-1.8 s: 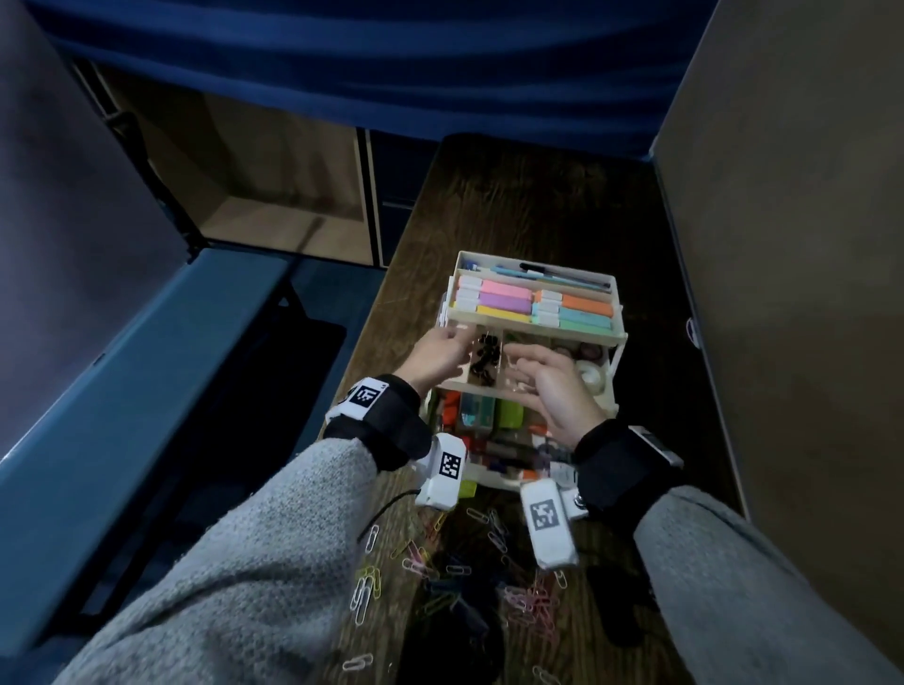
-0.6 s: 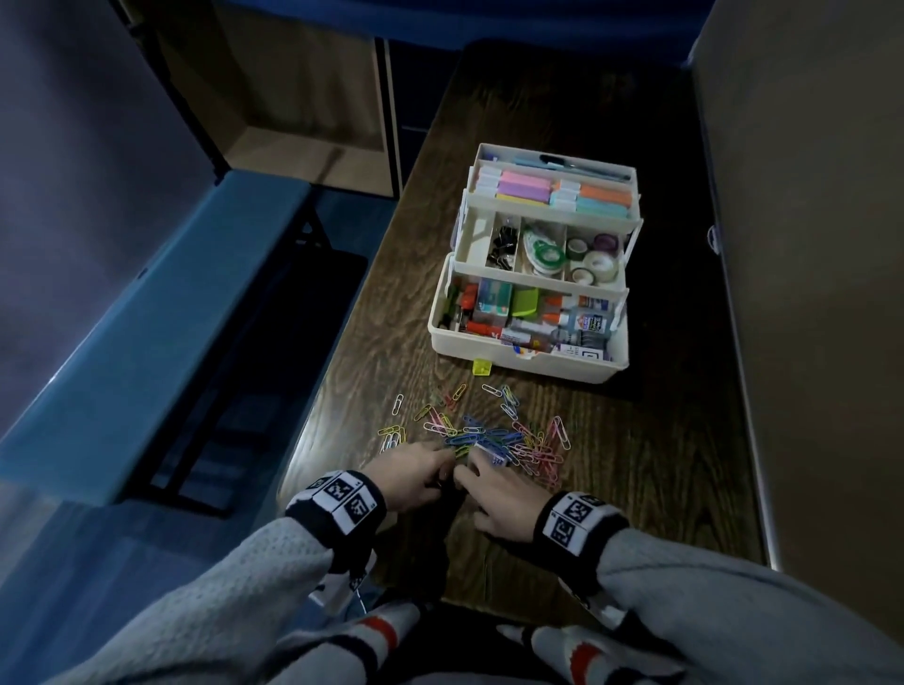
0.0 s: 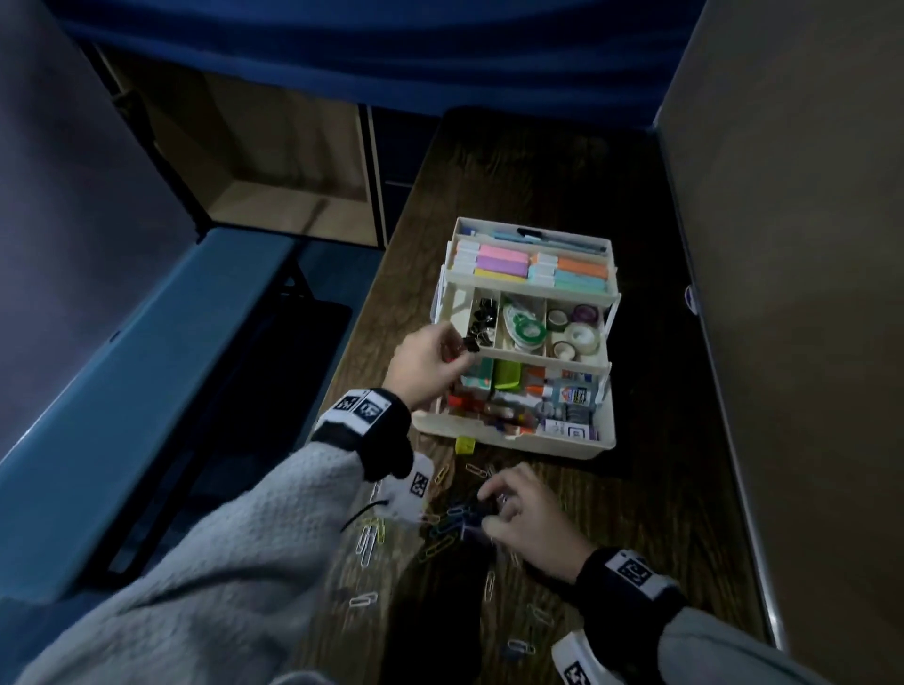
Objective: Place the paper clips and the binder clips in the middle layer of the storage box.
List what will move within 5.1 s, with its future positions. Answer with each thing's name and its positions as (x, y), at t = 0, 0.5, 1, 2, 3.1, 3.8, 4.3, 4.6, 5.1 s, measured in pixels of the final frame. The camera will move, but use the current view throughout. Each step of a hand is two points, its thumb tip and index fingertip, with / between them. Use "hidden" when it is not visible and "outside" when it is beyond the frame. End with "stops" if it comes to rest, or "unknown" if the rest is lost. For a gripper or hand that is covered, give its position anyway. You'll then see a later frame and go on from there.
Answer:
small eraser in blue sleeve: (479, 540) (479, 540) (479, 540) (481, 535) (603, 518) stops
black binder clip: (470, 343) (474, 323) hidden hidden hidden hidden hidden hidden hidden
black binder clip: (487, 506) (489, 304) hidden hidden hidden hidden hidden hidden hidden
bunch of colored paper clips: (455, 523) (455, 523) (455, 523) (455, 523) (493, 520) (473, 539) stops
left hand: (473, 356)/(458, 356) (478, 333)/(472, 317) (460, 327)/(475, 313) (411, 555)/(409, 537) (461, 507)/(461, 475) (420, 511)/(436, 490) (333, 537)/(348, 522) (374, 542)/(380, 534) (438, 589)/(428, 584)
right hand: (481, 523)/(481, 507) (494, 303)/(493, 296) (506, 313)/(490, 295) (490, 553)/(498, 534) (509, 489)/(498, 458) (507, 571)/(500, 538) (447, 663)/(445, 652) (519, 573)/(518, 569) (509, 614)/(518, 614)

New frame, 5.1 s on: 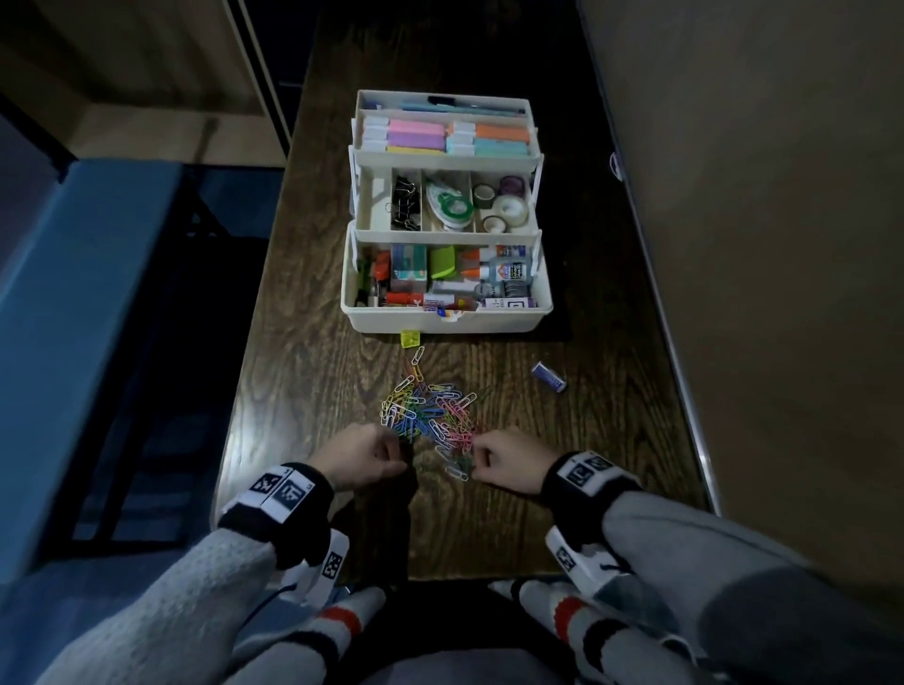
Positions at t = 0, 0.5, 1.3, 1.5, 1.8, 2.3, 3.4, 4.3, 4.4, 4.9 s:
small eraser in blue sleeve: (548, 377) (548, 377) (532, 372) (504, 357) stops
bunch of colored paper clips: (432, 415) (443, 411) (443, 418) (443, 420) (443, 420) (443, 420) (443, 420) (434, 397) (443, 397) (477, 389)
bunch of blue and green paper clips: hidden hidden hidden hidden hidden hidden hidden hidden (416, 395) (399, 375)
left hand: (405, 468)/(395, 466) (420, 420)/(412, 422) (522, 366)/(523, 354) (495, 354)/(492, 340) (392, 358)/(395, 350) (415, 381)/(416, 347) (366, 426)/(375, 411) (417, 409)/(417, 377) (414, 402)/(415, 382) (402, 379)/(399, 378)
right hand: (474, 473)/(482, 472) (586, 415)/(590, 407) (587, 452)/(572, 457) (564, 434)/(548, 440) (494, 407)/(471, 386) (516, 401)/(487, 375) (535, 438)/(521, 435) (452, 403)/(443, 391) (454, 398)/(449, 390) (470, 400)/(464, 395)

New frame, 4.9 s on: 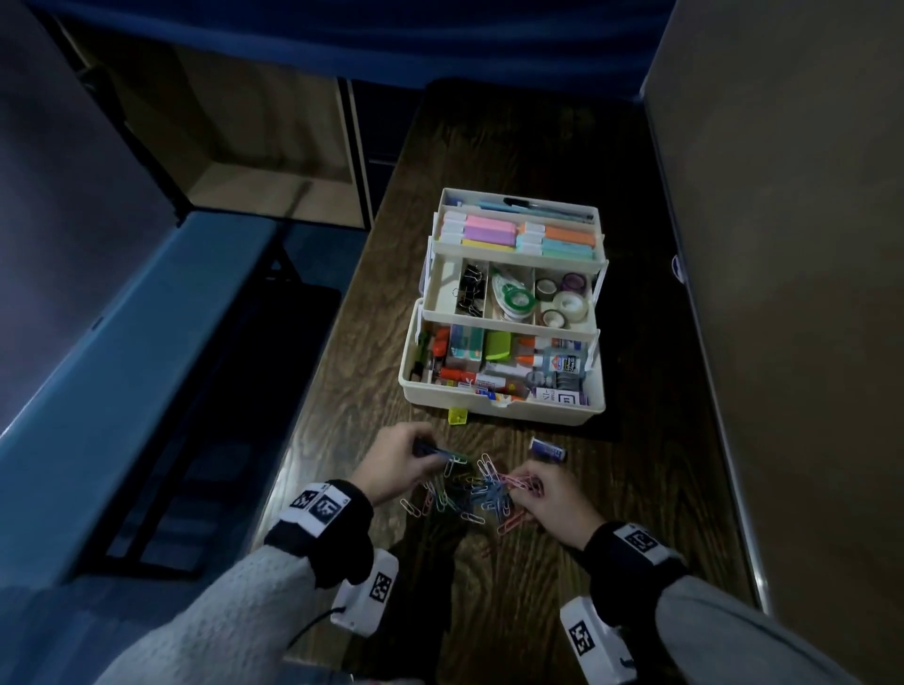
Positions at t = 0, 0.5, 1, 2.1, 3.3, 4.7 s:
bunch of colored paper clips: (520, 484) (522, 392) (499, 356) hidden (446, 277) (443, 286)
bunch of blue and green paper clips: (444, 455) (448, 279) (443, 271) hidden hidden hidden
left hand: (446, 459)/(443, 459) (450, 279)/(447, 275) (442, 276)/(449, 268) (434, 269)/(448, 258) (429, 287)/(440, 281) (421, 509)/(405, 495)
right hand: (510, 491)/(504, 484) (519, 403)/(516, 393) (496, 361)/(493, 353) (462, 273)/(448, 262) (458, 263)/(459, 268) (483, 558)/(493, 524)

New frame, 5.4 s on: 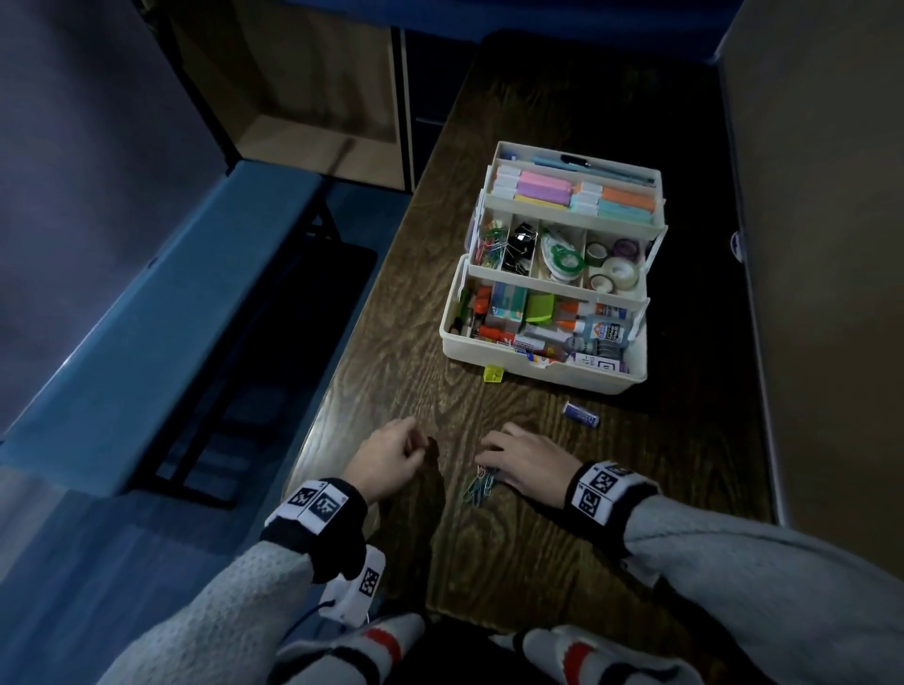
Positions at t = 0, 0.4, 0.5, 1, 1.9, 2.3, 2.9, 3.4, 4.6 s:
small bunch of mixed paper clips: (483, 483) (486, 473) (502, 464) (581, 427) (602, 419) (585, 366) (529, 208) (499, 213) hidden
small bunch of green paper clips: hidden hidden hidden (524, 464) (540, 461) (495, 427) (496, 223) (490, 221) hidden
left hand: (425, 449)/(427, 448) (444, 461)/(439, 450) (462, 477)/(449, 445) (501, 486)/(513, 429) (524, 459)/(534, 450) (502, 430)/(502, 424) (499, 236)/(488, 233) (487, 224)/(486, 230) (490, 378)/(482, 375)
right hand: (491, 469)/(473, 457) (505, 449)/(498, 448) (509, 446)/(505, 444) (562, 433)/(563, 425) (583, 421)/(584, 411) (560, 377)/(561, 369) (508, 224)/(509, 217) (505, 229)/(497, 212) (526, 428)/(534, 424)

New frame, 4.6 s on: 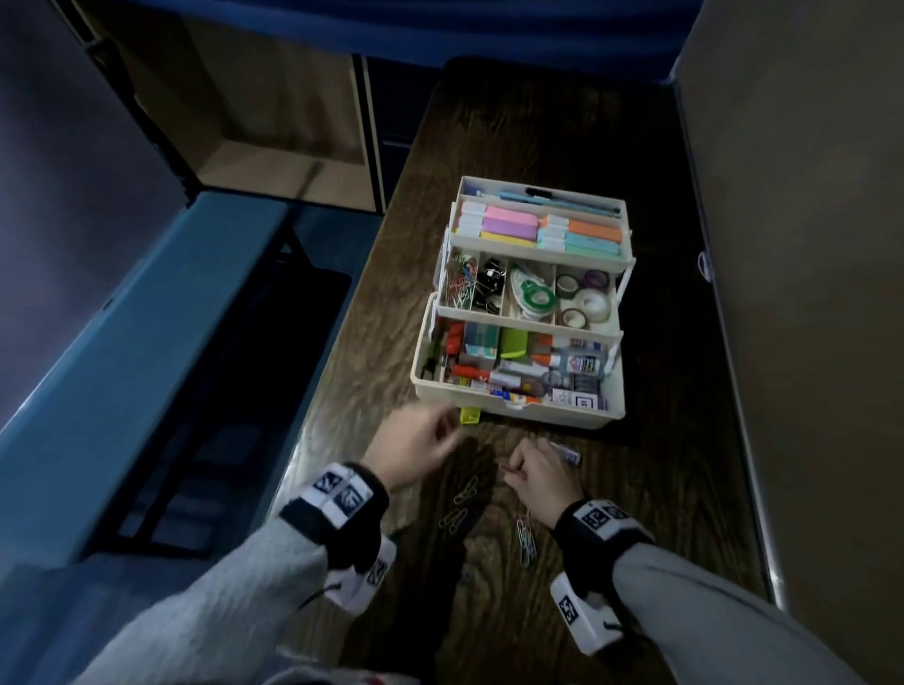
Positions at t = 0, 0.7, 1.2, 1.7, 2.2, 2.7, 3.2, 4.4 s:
few pink, white and yellow paper clips: (525, 541) (525, 521) (519, 514) (516, 502) (525, 421) (469, 290) (463, 279) hidden
few dark-colored paper clips: (459, 506) (460, 516) (459, 521) (458, 526) stops
left hand: (465, 426)/(456, 423) (473, 505)/(458, 488) (467, 504)/(464, 479) (466, 486)/(464, 473) (457, 362)/(450, 363) (458, 275)/(449, 274) (448, 277)/(455, 269) (462, 508)/(462, 484)
right hand: (506, 472)/(514, 468) (509, 552)/(532, 508) (524, 517)/(519, 514) (515, 508)/(515, 507) (519, 418)/(522, 401) (465, 273)/(471, 257) (471, 269)/(461, 257) (499, 519)/(503, 519)

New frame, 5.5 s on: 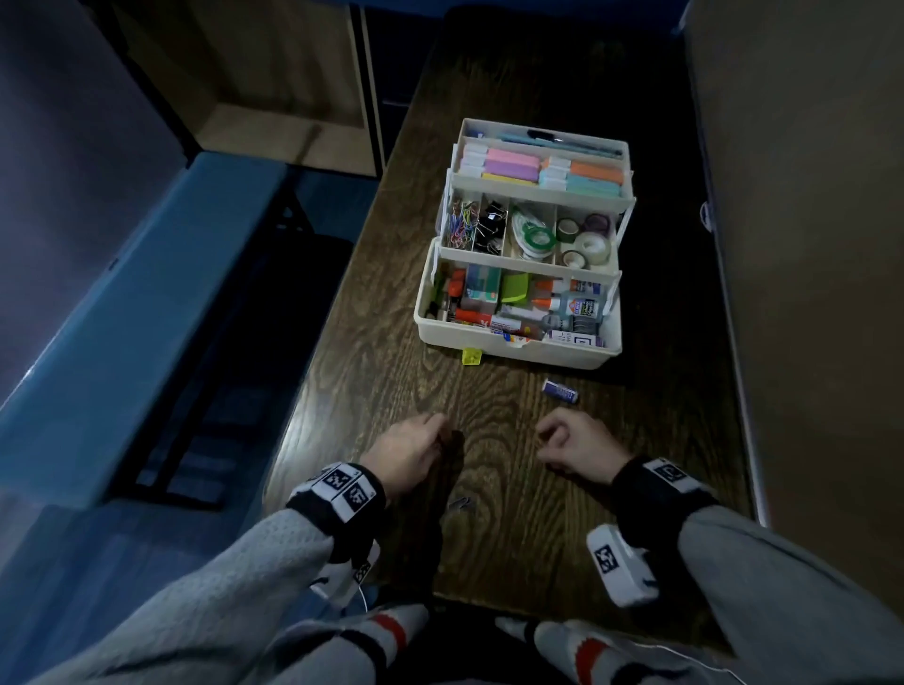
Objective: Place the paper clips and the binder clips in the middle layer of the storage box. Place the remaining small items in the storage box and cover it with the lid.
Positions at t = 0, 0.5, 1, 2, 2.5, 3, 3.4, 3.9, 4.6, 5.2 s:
small eraser in blue sleeve: (559, 391) (559, 391) (559, 391) (559, 391) (559, 391) (559, 391) (559, 391) (545, 415) (601, 392) (647, 374)
bunch of colored paper clips: (462, 223) (462, 223) (462, 223) hidden hidden (457, 190) (470, 217) stops
few dark-colored paper clips: (460, 503) hidden hidden (456, 231) (459, 228) hidden hidden hidden hidden hidden
left hand: (439, 442)/(444, 429) (460, 489)/(467, 479) (467, 488)/(473, 477) (465, 221)/(452, 216) (448, 209)/(459, 208) (446, 215)/(455, 209) (433, 323)/(430, 324) (474, 382)/(474, 365) (393, 321)/(398, 325) (383, 325)/(371, 327)
right hand: (535, 457)/(535, 437) (521, 473)/(524, 469) (524, 468)/(516, 471) (467, 216)/(477, 202) (471, 209)/(458, 204) (486, 217)/(462, 201) (573, 365)/(561, 367) (543, 425)/(539, 415) (601, 337)/(601, 345) (630, 376)/(629, 364)

